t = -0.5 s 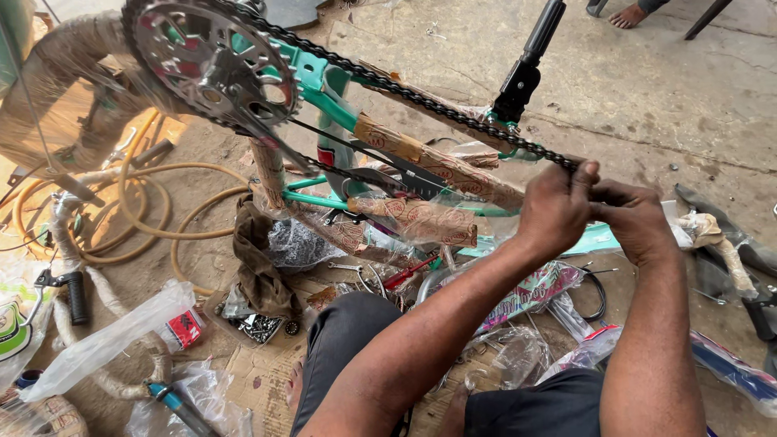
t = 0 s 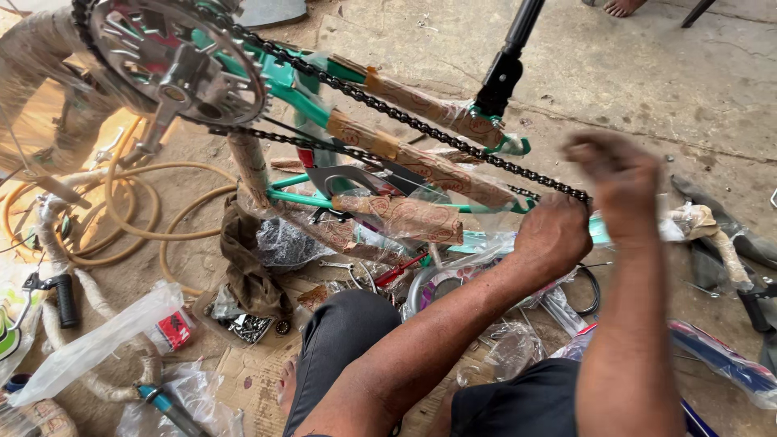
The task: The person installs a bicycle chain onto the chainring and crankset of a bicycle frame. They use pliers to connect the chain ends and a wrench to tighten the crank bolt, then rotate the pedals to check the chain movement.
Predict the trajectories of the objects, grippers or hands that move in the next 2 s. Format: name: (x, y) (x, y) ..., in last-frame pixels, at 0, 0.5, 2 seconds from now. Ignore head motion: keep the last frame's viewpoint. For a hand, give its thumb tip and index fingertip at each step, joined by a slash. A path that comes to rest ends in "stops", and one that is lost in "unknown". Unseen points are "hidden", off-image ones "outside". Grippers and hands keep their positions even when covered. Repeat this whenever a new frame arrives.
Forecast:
black bicycle chain: (413, 123) (411, 87) (417, 116)
left hand: (589, 220)/(582, 211) (575, 212)/(562, 189) (574, 217)/(560, 206)
right hand: (564, 155)/(562, 142) (541, 144)/(547, 128) (519, 161)/(524, 149)

